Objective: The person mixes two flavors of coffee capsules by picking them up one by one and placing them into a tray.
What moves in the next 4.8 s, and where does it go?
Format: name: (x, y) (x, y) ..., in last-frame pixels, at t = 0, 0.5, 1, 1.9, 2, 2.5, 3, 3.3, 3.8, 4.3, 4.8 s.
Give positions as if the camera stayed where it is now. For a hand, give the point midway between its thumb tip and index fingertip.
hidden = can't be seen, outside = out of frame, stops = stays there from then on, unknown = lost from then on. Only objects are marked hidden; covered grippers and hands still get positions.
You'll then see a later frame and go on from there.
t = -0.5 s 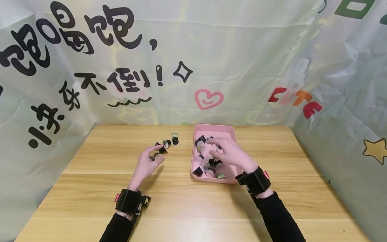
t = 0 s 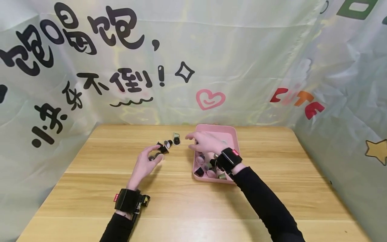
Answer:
black coffee capsule: (177, 141) (177, 141) (177, 142) (179, 144) (179, 143) (191, 140) (209, 141) (219, 145) (226, 151) (227, 156) (226, 159)
right hand: (190, 143) (179, 141) (179, 142) (182, 147) (182, 147) (192, 144) (210, 145) (220, 147) (227, 152) (229, 159) (231, 156)

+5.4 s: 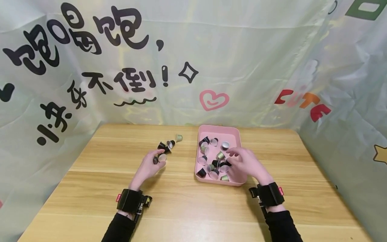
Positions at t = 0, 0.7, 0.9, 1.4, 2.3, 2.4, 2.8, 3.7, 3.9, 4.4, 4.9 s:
dark coffee capsule: (155, 161) (158, 161) (158, 161) (158, 163) (159, 166) (160, 166) (161, 167) (163, 170) (162, 168) (160, 165) (161, 163)
left hand: (166, 157) (167, 160) (166, 161) (166, 165) (166, 166) (166, 166) (168, 167) (170, 173) (170, 171) (170, 166) (171, 164)
right hand: (231, 157) (230, 159) (230, 160) (229, 161) (228, 161) (228, 162) (228, 162) (227, 166) (227, 164) (228, 163) (228, 161)

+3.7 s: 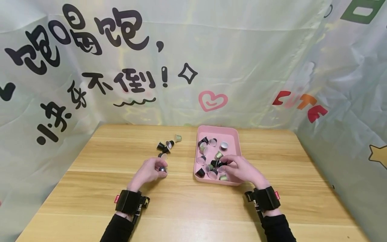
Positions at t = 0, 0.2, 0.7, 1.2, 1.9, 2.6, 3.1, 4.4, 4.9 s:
dark coffee capsule: (162, 169) (161, 168) (159, 165) (160, 163) (174, 158) (202, 154) (204, 154) hidden hidden
left hand: (169, 172) (169, 171) (169, 166) (170, 164) (187, 157) (211, 155) (212, 155) (178, 154) (176, 154)
right hand: (225, 166) (226, 164) (226, 163) (227, 161) (228, 160) (229, 159) (229, 159) (226, 161) (220, 159)

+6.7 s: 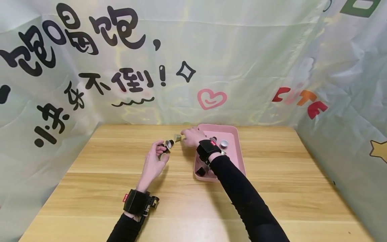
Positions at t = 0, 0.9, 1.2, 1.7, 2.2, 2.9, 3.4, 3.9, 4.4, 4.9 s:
green coffee capsule: (178, 138) (178, 138) (176, 139) (175, 139) (178, 143) (181, 138) (201, 130) (220, 129) (224, 134) (225, 136)
right hand: (185, 137) (178, 138) (176, 138) (178, 140) (182, 145) (182, 141) (199, 133) (219, 132) (225, 137) (225, 140)

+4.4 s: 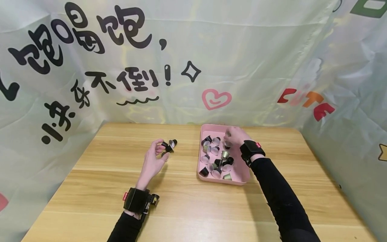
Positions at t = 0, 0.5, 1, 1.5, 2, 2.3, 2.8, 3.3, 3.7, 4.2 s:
left hand: (168, 148) (168, 148) (168, 149) (169, 149) (171, 151) (173, 154) (175, 158) (175, 160) stops
right hand: (229, 138) (229, 140) (228, 143) (228, 153) (228, 154) (229, 153) (228, 153) (227, 154) (227, 154) (223, 156)

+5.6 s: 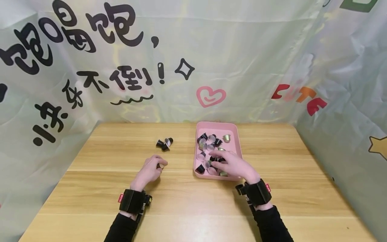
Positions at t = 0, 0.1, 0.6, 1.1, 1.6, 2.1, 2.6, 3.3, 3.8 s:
dark coffee capsule: (160, 166) (160, 166) (161, 163) (175, 159) (202, 153) (205, 150) (205, 150) hidden hidden
left hand: (166, 168) (166, 169) (169, 165) (185, 160) (211, 156) (204, 150) (175, 151) (160, 148) (156, 148)
right hand: (214, 159) (214, 159) (216, 156) (222, 153) (226, 151) (227, 149) (217, 147) (187, 138) (177, 137)

